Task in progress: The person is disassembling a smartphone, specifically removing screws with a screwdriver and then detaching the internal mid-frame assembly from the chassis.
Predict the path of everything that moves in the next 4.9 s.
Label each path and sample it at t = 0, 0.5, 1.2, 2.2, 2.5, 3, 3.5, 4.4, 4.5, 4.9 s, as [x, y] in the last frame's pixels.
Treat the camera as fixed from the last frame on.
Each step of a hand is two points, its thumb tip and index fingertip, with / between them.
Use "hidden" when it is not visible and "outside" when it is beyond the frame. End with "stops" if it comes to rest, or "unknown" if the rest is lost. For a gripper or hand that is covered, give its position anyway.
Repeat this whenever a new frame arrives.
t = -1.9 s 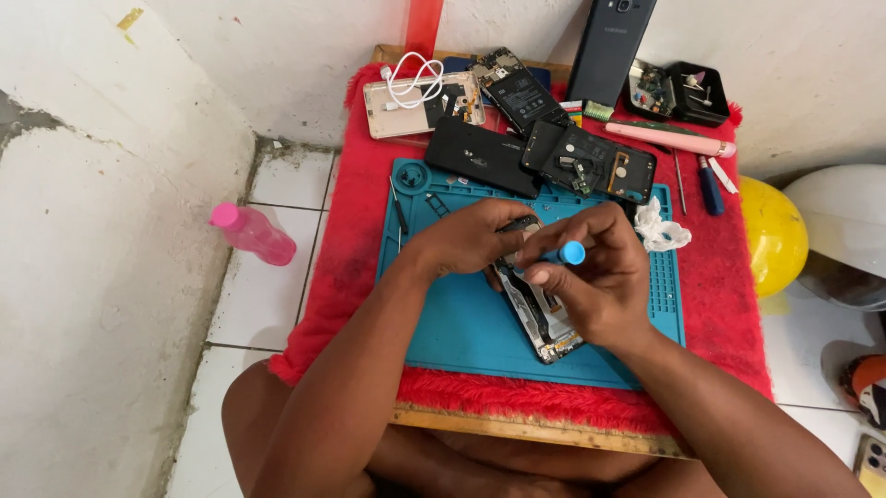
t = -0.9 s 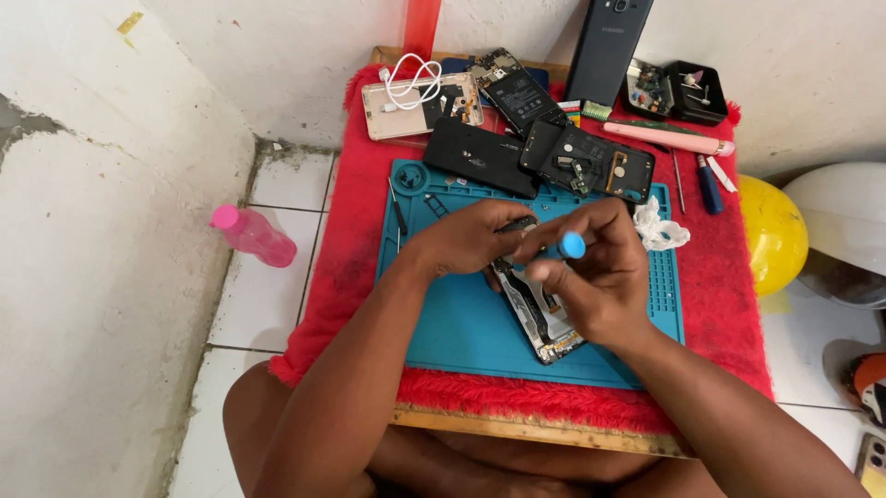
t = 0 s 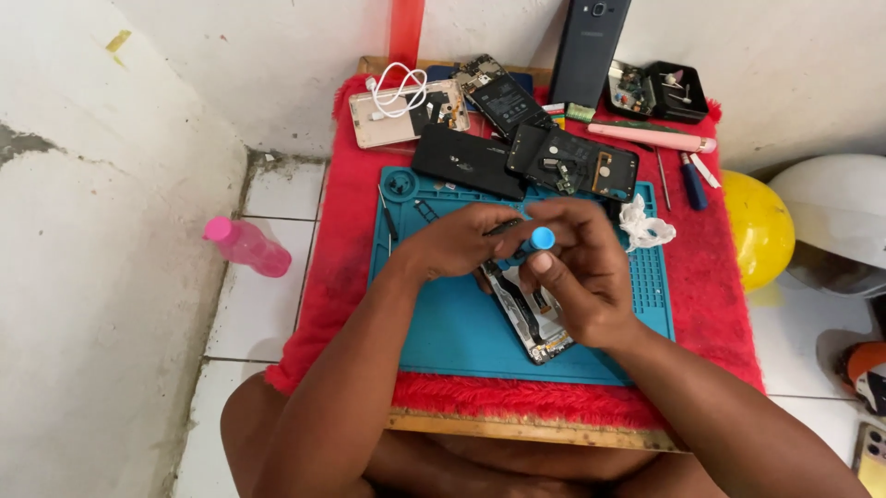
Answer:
opened smartphone chassis with ribbon cables: [523, 295] [529, 294] [533, 296] [531, 302] [528, 302] [530, 301] [521, 297] [516, 281] [512, 280] [509, 277]
light blue screwdriver: [527, 248] [535, 244] [623, 182] [631, 181] [626, 183] [634, 179] [629, 179] [593, 227] [586, 244] [574, 276]
left hand: [514, 240]/[520, 216] [526, 235]/[525, 217] [518, 241]/[538, 211] [520, 259]/[558, 221] [521, 253]/[558, 216] [519, 255]/[553, 214] [511, 251]/[534, 226] [502, 255]/[519, 188] [500, 254]/[520, 184] [499, 247]/[513, 197]
right hand: [536, 252]/[534, 210] [537, 257]/[538, 213] [655, 165]/[657, 156] [664, 168]/[669, 160] [659, 166]/[663, 159] [664, 161]/[667, 155] [662, 162]/[664, 156] [580, 200]/[599, 207] [573, 211]/[590, 223] [555, 244]/[572, 255]

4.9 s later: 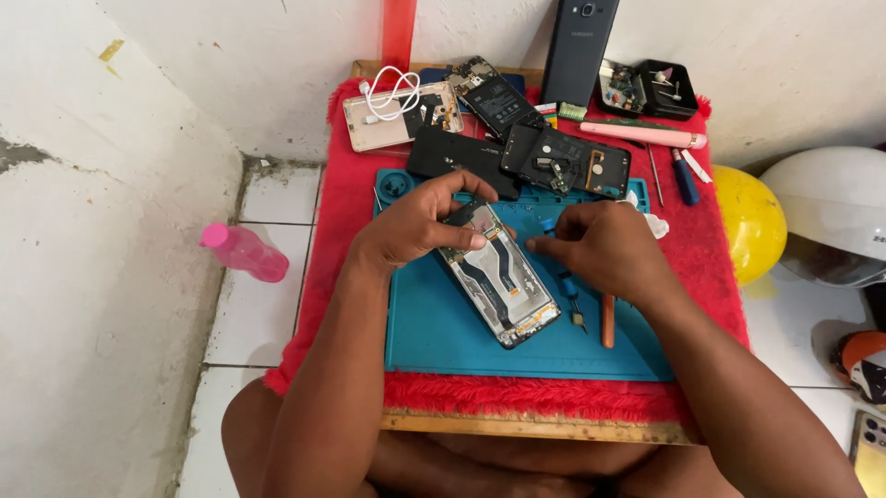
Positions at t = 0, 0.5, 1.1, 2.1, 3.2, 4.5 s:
opened smartphone chassis with ribbon cables: [498, 274] [482, 262] [477, 256] [482, 265] [485, 268] [485, 276]
dark blue plastic pry tool: hidden hidden hidden [527, 220] [529, 220] [499, 240]
left hand: [487, 244]/[499, 194] [494, 224]/[495, 201] [490, 213]/[495, 202] [497, 200]/[505, 202] [499, 204]/[507, 207] [494, 205]/[511, 210]
right hand: [542, 239]/[560, 250] [555, 252]/[570, 253] [605, 269]/[602, 262] [541, 223]/[525, 212] [523, 221]/[515, 216] [500, 242]/[490, 230]

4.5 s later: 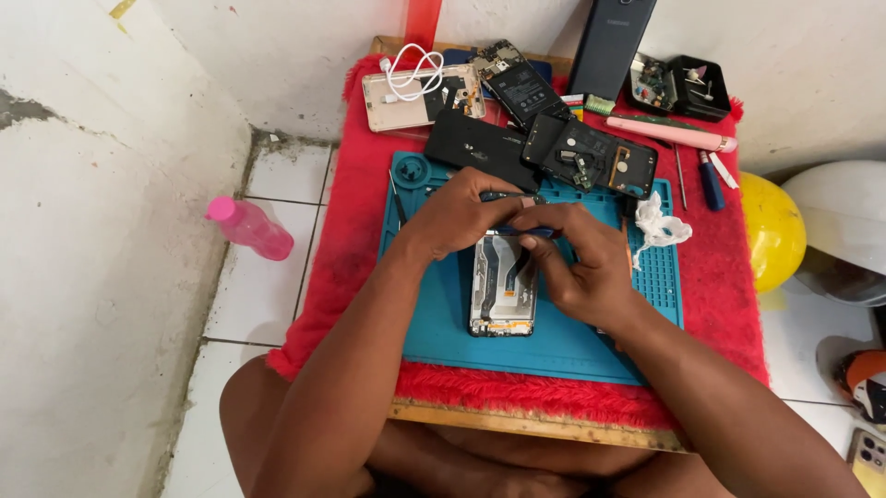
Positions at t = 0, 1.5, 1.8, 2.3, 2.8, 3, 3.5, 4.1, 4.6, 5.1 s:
opened smartphone chassis with ribbon cables: [504, 266] [506, 270] [502, 271] [508, 271] [503, 273] [503, 272] [502, 277] [505, 275] [520, 235] [580, 183]
dark blue plastic pry tool: [530, 231] [521, 222] [516, 225] [524, 220] [528, 219] [522, 217] [517, 218] [523, 215] [620, 198] [651, 165]
left hand: [519, 193]/[535, 199] [525, 202]/[540, 210] [520, 196]/[535, 204] [522, 204]/[536, 214] [522, 202]/[535, 208] [522, 205]/[537, 208] [525, 209]/[529, 212] [525, 205]/[530, 218] [511, 160]/[514, 161] [513, 183]/[530, 177]
right hand: [527, 232]/[519, 219] [522, 224]/[510, 219] [517, 227]/[506, 219] [523, 223]/[512, 217] [520, 220]/[518, 218] [516, 217]/[517, 221] [517, 213]/[517, 221] [523, 206]/[517, 220] [608, 198]/[612, 189] [642, 170]/[665, 159]

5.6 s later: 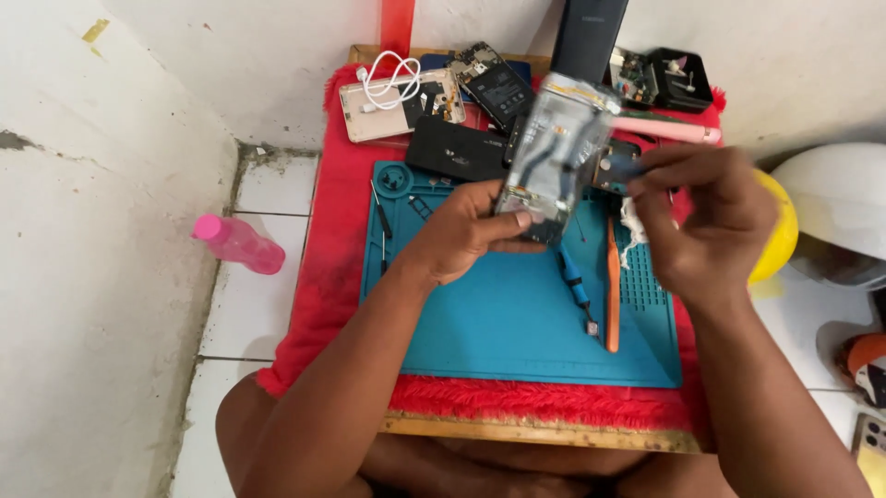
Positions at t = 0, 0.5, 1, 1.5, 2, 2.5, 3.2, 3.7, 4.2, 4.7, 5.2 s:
opened smartphone chassis with ribbon cables: [556, 160] [522, 135] [522, 157] [466, 253] stops
dark blue plastic pry tool: [645, 180] [578, 197] [581, 213] [525, 285] [518, 285] [554, 269] [539, 291] [541, 281] [534, 287] [523, 295] [518, 293]
left hand: [527, 224]/[542, 201] [521, 202]/[527, 177] [525, 226]/[534, 182] [489, 309]/[488, 276] stops
right hand: [642, 193]/[665, 184] [567, 195]/[570, 187] [563, 213]/[569, 205] [528, 275]/[528, 284] [522, 272]/[513, 286] [547, 279]/[531, 285] [524, 287]/[511, 283] [526, 279]/[514, 277] [521, 284]/[510, 290] [519, 283]/[497, 289] [520, 289]/[496, 287]

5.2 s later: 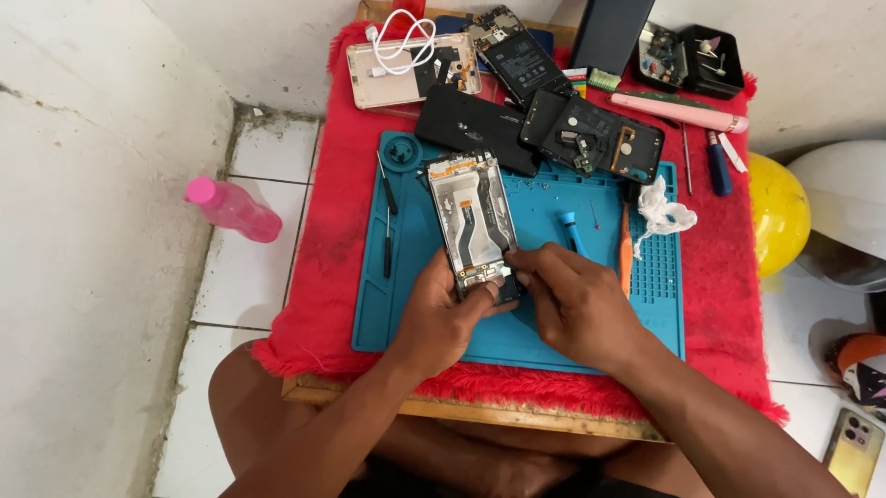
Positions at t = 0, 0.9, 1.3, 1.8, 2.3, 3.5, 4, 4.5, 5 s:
opened smartphone chassis with ribbon cables: [473, 230] [476, 228] [487, 230] [491, 227] [530, 230] [511, 312] [510, 316] stops
dark blue plastic pry tool: [527, 273] [556, 267] [547, 268] [582, 244] [630, 247] [582, 233] [574, 251] [572, 245] [565, 249]
left hand: [496, 283]/[499, 249] [499, 284]/[500, 243] [500, 291]/[505, 248] [503, 286]/[502, 231] [507, 274]/[503, 234] [512, 248]/[524, 243] [513, 253]/[527, 246] [515, 260]/[528, 252] [519, 263]/[532, 257]
right hand: [530, 268]/[504, 264] [543, 259]/[519, 243] [536, 263]/[509, 253] [573, 234]/[557, 216] [594, 236]/[587, 225] [573, 229]/[550, 217] [543, 245]/[536, 246] [546, 235]/[538, 234] [535, 246]/[533, 253]

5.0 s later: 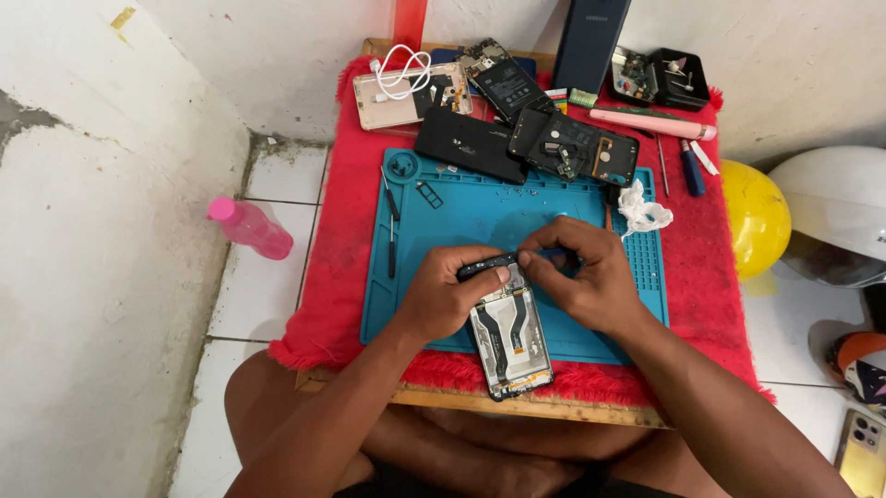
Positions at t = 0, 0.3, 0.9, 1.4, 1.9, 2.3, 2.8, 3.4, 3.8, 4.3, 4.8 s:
opened smartphone chassis with ribbon cables: [505, 325] [509, 319] [496, 303] [498, 309] [500, 315] [502, 316] [501, 315] [502, 317] stops
dark blue plastic pry tool: [548, 255] [554, 244] [568, 232] [556, 242] [549, 249] stops
left hand: [509, 270]/[521, 265] [506, 267]/[519, 256] [499, 247]/[504, 252] [504, 252]/[510, 257] [505, 256]/[512, 263] [506, 257]/[514, 263] [507, 255]/[513, 262] [508, 257]/[514, 264] [509, 258]/[515, 266] stops
right hand: [521, 253]/[520, 259] [529, 243]/[523, 240] [549, 228]/[539, 226] [535, 235]/[527, 240] [531, 240]/[530, 247] [536, 241]/[530, 249] [527, 246]/[525, 253] [533, 237]/[530, 244] [538, 245]/[533, 256] [535, 251]/[536, 261] [528, 256]/[535, 259]

